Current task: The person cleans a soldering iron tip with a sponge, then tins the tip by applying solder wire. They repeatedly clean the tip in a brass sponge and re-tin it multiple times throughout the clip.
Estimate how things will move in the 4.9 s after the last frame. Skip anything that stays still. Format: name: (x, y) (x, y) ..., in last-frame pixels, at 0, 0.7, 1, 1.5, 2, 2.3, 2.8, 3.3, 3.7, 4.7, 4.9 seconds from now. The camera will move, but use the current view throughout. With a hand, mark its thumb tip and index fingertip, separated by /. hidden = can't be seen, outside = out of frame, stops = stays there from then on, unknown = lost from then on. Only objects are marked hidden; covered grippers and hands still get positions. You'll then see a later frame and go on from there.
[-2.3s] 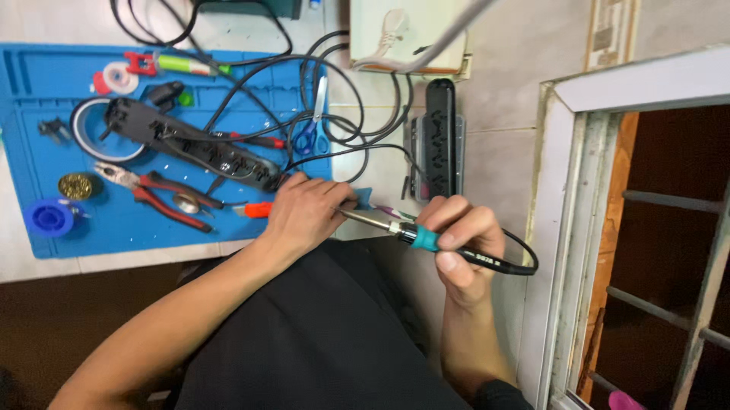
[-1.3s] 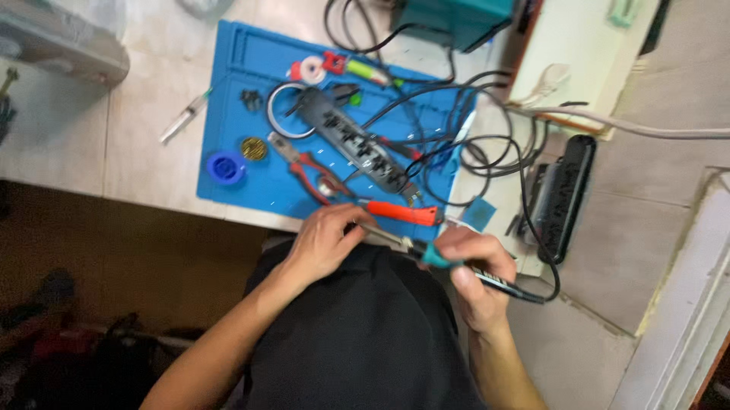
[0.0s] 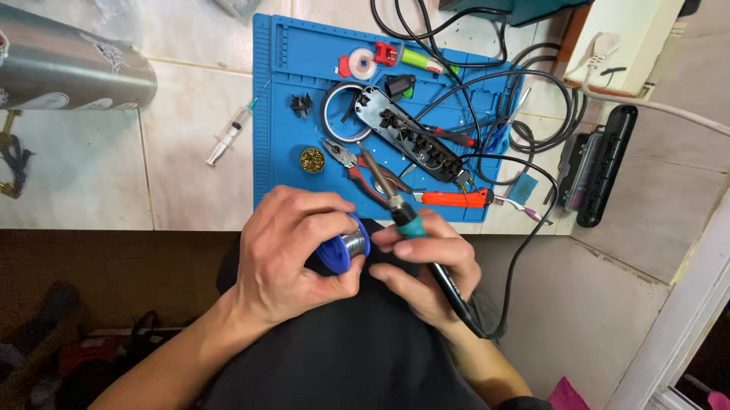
soldering iron with teal and black handle: (412, 228) (392, 229) (411, 233) (444, 318) (454, 291) (434, 259) (428, 244) (420, 208) (437, 225) (421, 256) (423, 255)
blue spool of solder wire: (343, 244) (316, 251) (304, 255) (283, 285) (314, 280) (345, 291) (337, 269) (361, 206) (365, 208) (362, 213) (362, 213)
left hand: (365, 249)/(358, 230) (350, 238)/(343, 237) (335, 234)/(334, 236) (343, 240)/(331, 244) (358, 242)/(358, 247) (388, 261)/(380, 263) (363, 268)/(366, 265) (342, 215)/(348, 212) (364, 220)/(359, 220) (346, 218)/(344, 218) (346, 218)/(345, 219)
right hand: (373, 269)/(401, 251) (360, 248)/(379, 254) (378, 254)/(400, 254) (452, 341)/(461, 322) (456, 316)/(458, 314) (402, 276)/(433, 284) (396, 265)/(431, 265) (397, 220)/(414, 209) (446, 237)/(442, 216) (424, 272)/(434, 256) (424, 272)/(435, 255)

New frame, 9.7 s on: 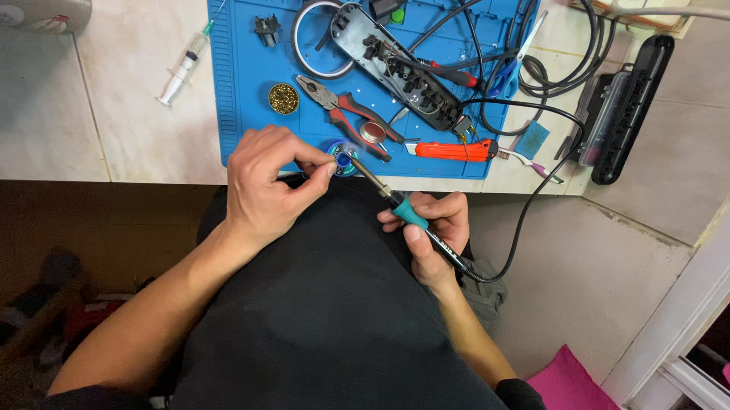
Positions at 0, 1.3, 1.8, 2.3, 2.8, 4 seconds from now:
soldering iron with teal and black handle: (408, 212) (425, 208) (452, 203) (447, 214) (426, 200) (424, 195)
left hand: (331, 160)/(329, 163) (335, 155)/(332, 155) (328, 163)/(331, 141) (328, 161)/(329, 158) (334, 163)/(319, 141) (346, 141)/(339, 132)
right hand: (409, 232)/(422, 214) (437, 225)/(437, 203) (481, 203)/(461, 196) (445, 233)/(459, 215) (425, 216)/(440, 206) (428, 205)/(436, 194)

